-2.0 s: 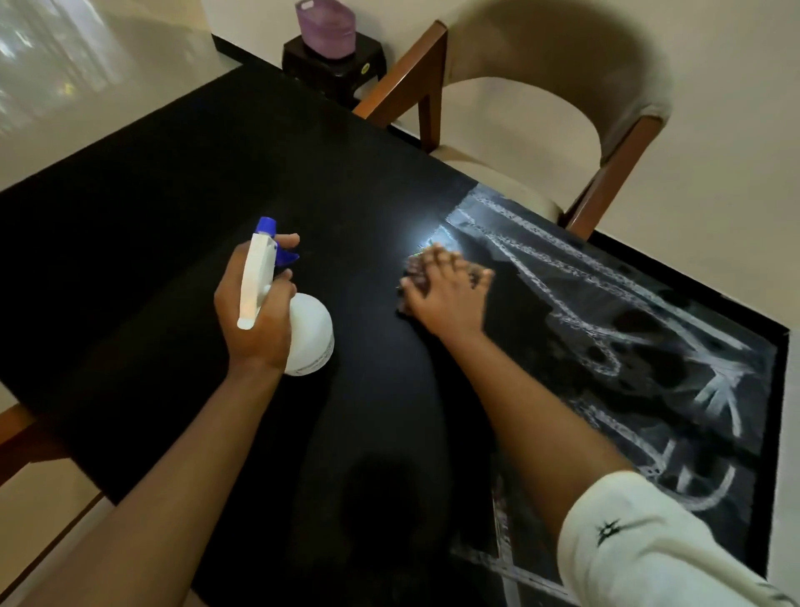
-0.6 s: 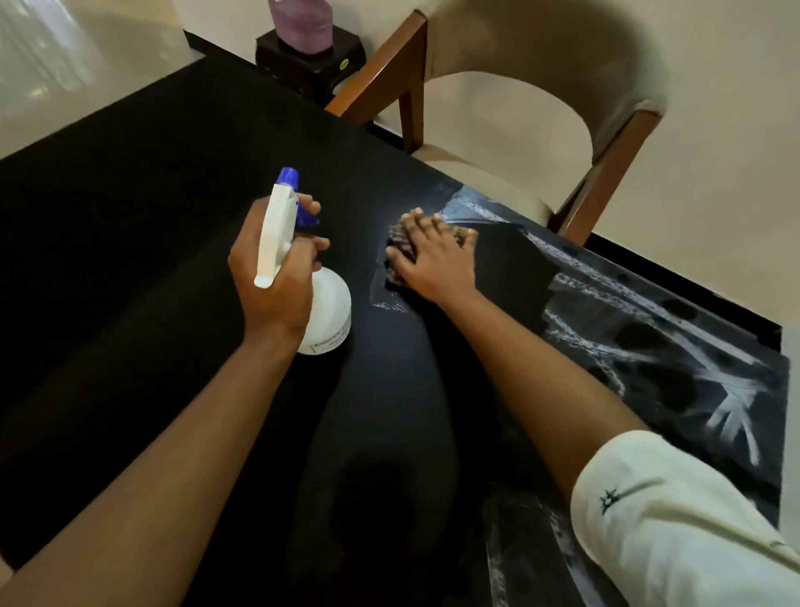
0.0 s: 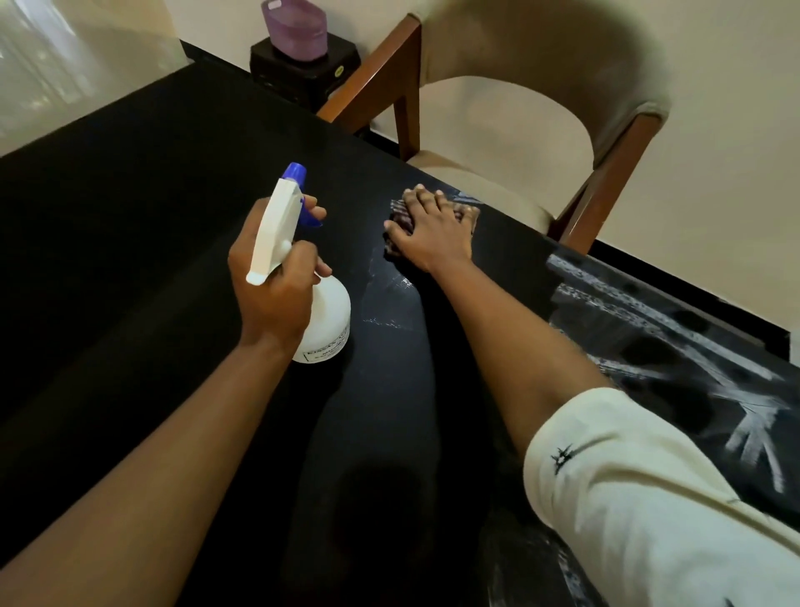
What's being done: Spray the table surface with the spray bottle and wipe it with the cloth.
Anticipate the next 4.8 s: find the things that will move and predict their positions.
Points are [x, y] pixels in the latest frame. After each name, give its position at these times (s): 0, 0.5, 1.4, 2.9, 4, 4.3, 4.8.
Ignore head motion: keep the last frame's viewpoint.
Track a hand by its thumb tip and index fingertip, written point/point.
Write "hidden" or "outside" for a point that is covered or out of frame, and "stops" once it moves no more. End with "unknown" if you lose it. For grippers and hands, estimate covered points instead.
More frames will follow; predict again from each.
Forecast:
brown checkered cloth: [422, 225] [504, 224] [531, 255] hidden outside outside outside
right hand: [388, 221]/[409, 190] [470, 202]/[494, 200] [495, 259]/[508, 230] unknown

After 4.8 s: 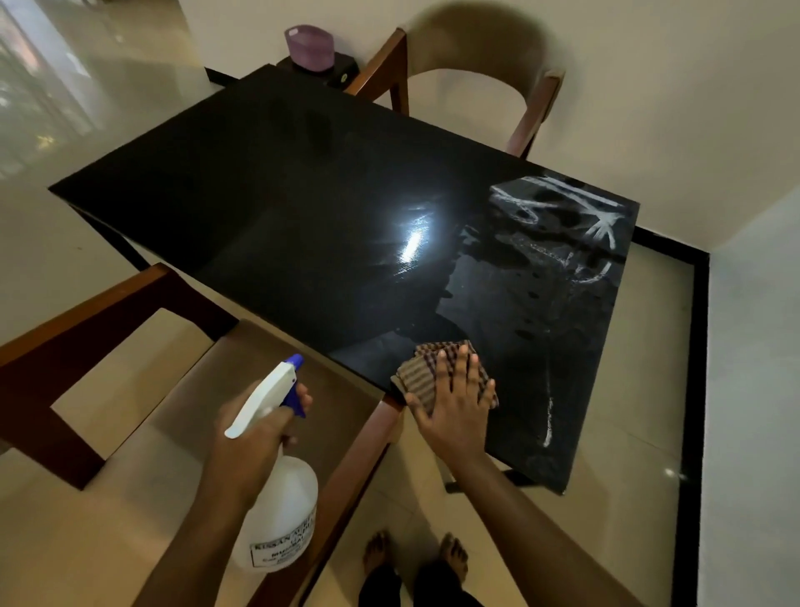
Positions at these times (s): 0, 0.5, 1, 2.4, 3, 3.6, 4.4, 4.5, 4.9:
white spray bottle with blue nozzle: [274, 473] [248, 450] [248, 443] [368, 334] [397, 291] [419, 275] [421, 276] [426, 269] [409, 270]
brown checkered cloth: [442, 377] [400, 360] [359, 355] [421, 333] [443, 305] [482, 264] [473, 241] [464, 248] [531, 210]
left hand: [287, 419]/[292, 389] [260, 394]/[263, 370] [266, 388]/[266, 359] [390, 307]/[391, 282] [394, 264]/[408, 236] [424, 251]/[431, 221] [415, 252]/[430, 220] [419, 246]/[437, 214] [405, 243]/[412, 214]
right hand: [409, 394]/[441, 358] [379, 380]/[402, 341] [332, 376]/[340, 333] [399, 344]/[403, 305] [423, 314]/[423, 282] [457, 267]/[468, 244] [455, 259]/[450, 234] [449, 267]/[441, 240] [505, 214]/[516, 197]

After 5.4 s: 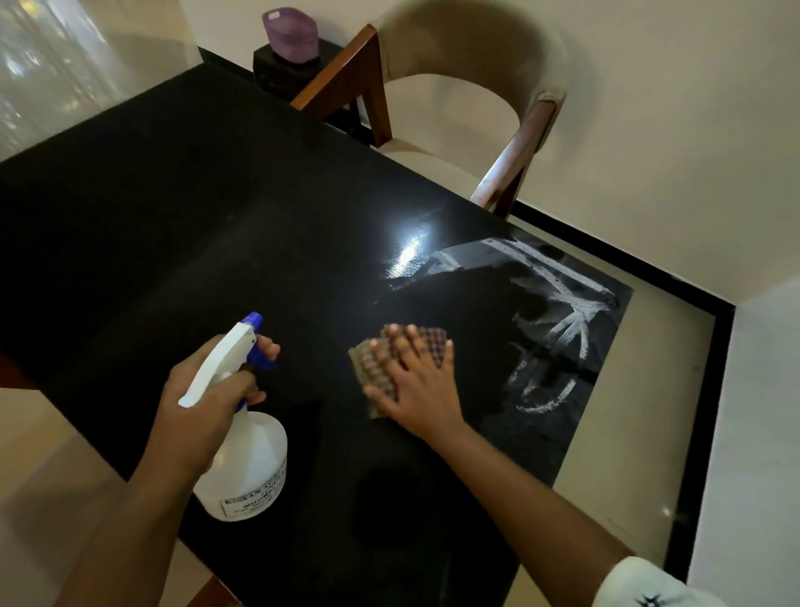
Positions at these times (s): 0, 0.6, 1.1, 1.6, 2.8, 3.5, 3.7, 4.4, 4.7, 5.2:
white spray bottle with blue nozzle: [239, 427] [240, 411] [290, 384] [332, 338] [370, 289] [389, 277] [384, 289] [392, 310] [394, 320] [383, 341]
brown checkered cloth: [398, 363] [383, 309] [450, 317] [561, 264] [500, 243] [550, 246] [500, 259] [567, 255] [480, 291] [524, 268]
left hand: [253, 376]/[271, 338] [250, 361]/[269, 321] [318, 331]/[336, 296] [374, 289]/[397, 269] [379, 251]/[398, 228] [398, 241]/[418, 214] [393, 252]/[412, 226] [399, 272]/[420, 245] [401, 280]/[421, 252] [390, 300]/[412, 272]
right hand: [371, 387]/[379, 342] [356, 325]/[363, 289] [432, 332]/[435, 310] [551, 270]/[550, 258] [478, 246]/[493, 226] [524, 244]/[539, 233] [477, 265]/[486, 245] [546, 254]/[557, 244] [460, 300]/[465, 276] [511, 270]/[517, 251]

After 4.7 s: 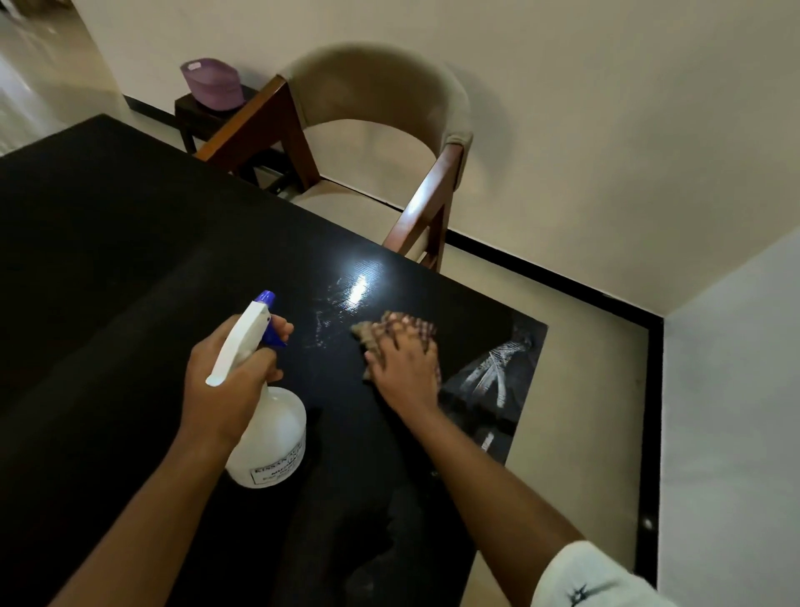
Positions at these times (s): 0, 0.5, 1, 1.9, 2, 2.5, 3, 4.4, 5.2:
white spray bottle with blue nozzle: [260, 400] [242, 431] [270, 436] outside outside outside outside outside outside
brown checkered cloth: [392, 340] [440, 310] [389, 359] outside outside outside outside outside outside
left hand: [272, 350]/[287, 320] [257, 377]/[272, 345] [285, 381]/[310, 352] outside outside outside outside outside outside
right hand: [371, 353]/[377, 325] [426, 314]/[432, 293] [374, 371]/[370, 346] outside outside outside outside outside outside

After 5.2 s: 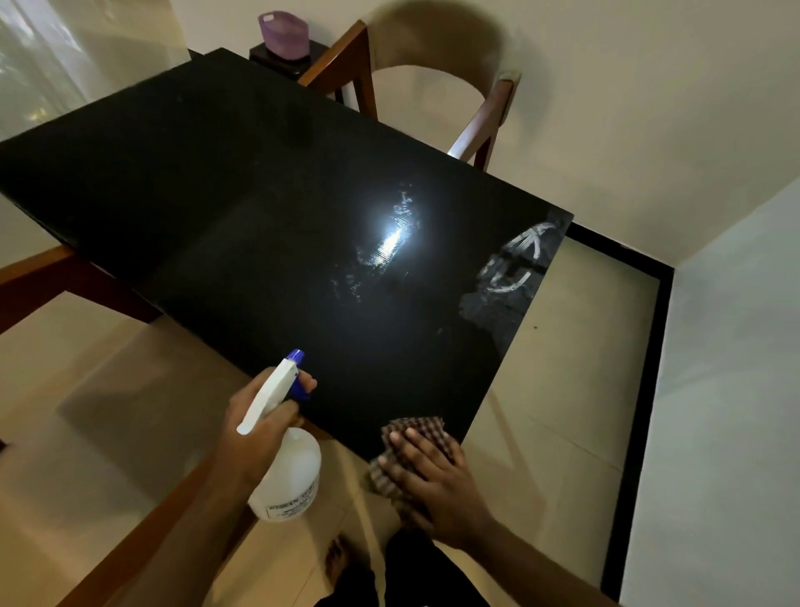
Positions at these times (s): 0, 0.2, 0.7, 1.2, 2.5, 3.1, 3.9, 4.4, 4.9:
white spray bottle with blue nozzle: [282, 444] [292, 436] [292, 446] [317, 408] [444, 322] [476, 281] [471, 245] [482, 230] [500, 216]
brown checkered cloth: [410, 456] [420, 437] [408, 454] [461, 327] [537, 302] [601, 286] [525, 236] [518, 249] [521, 268]
left hand: [299, 409]/[308, 381] [307, 401]/[324, 370] [307, 409]/[323, 380] [346, 368]/[356, 339] [461, 291]/[478, 271] [522, 244]/[521, 249] [470, 220]/[489, 196] [476, 214]/[500, 184] [497, 199]/[514, 172]
right hand: [398, 500]/[385, 455] [412, 467]/[398, 431] [395, 497]/[384, 449] [445, 333]/[449, 307] [533, 321]/[523, 297] [606, 271]/[598, 268] [517, 240]/[508, 227] [512, 257]/[503, 244] [514, 278]/[505, 258]

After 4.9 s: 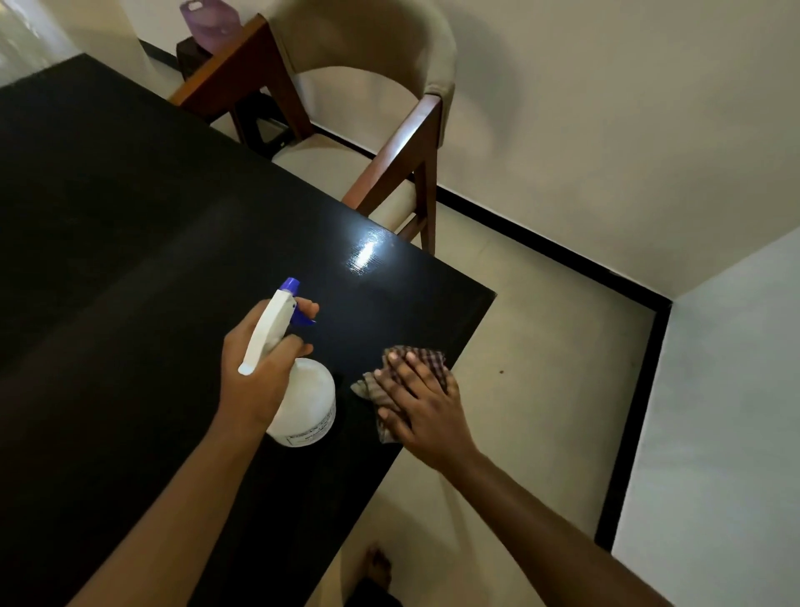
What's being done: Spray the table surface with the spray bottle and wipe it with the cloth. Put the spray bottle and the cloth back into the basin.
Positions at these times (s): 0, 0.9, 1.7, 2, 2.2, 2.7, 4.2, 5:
white spray bottle with blue nozzle: [291, 373] [255, 388] [253, 405] [256, 410] [250, 401] [183, 454] outside [593, 272]
brown checkered cloth: [400, 386] [524, 278] [505, 293] [458, 335] [468, 345] [383, 342] outside [634, 259]
left hand: [302, 335]/[316, 300] [268, 346]/[278, 309] [264, 362]/[276, 321] [266, 369]/[276, 328] [257, 361]/[258, 319] [202, 402]/[194, 367] outside [597, 243]/[593, 215]
right hand: [385, 405]/[382, 368] [527, 286]/[527, 271] [506, 312]/[504, 282] [463, 359]/[455, 324] [469, 350]/[452, 328] [371, 369]/[360, 333] outside [644, 262]/[625, 257]

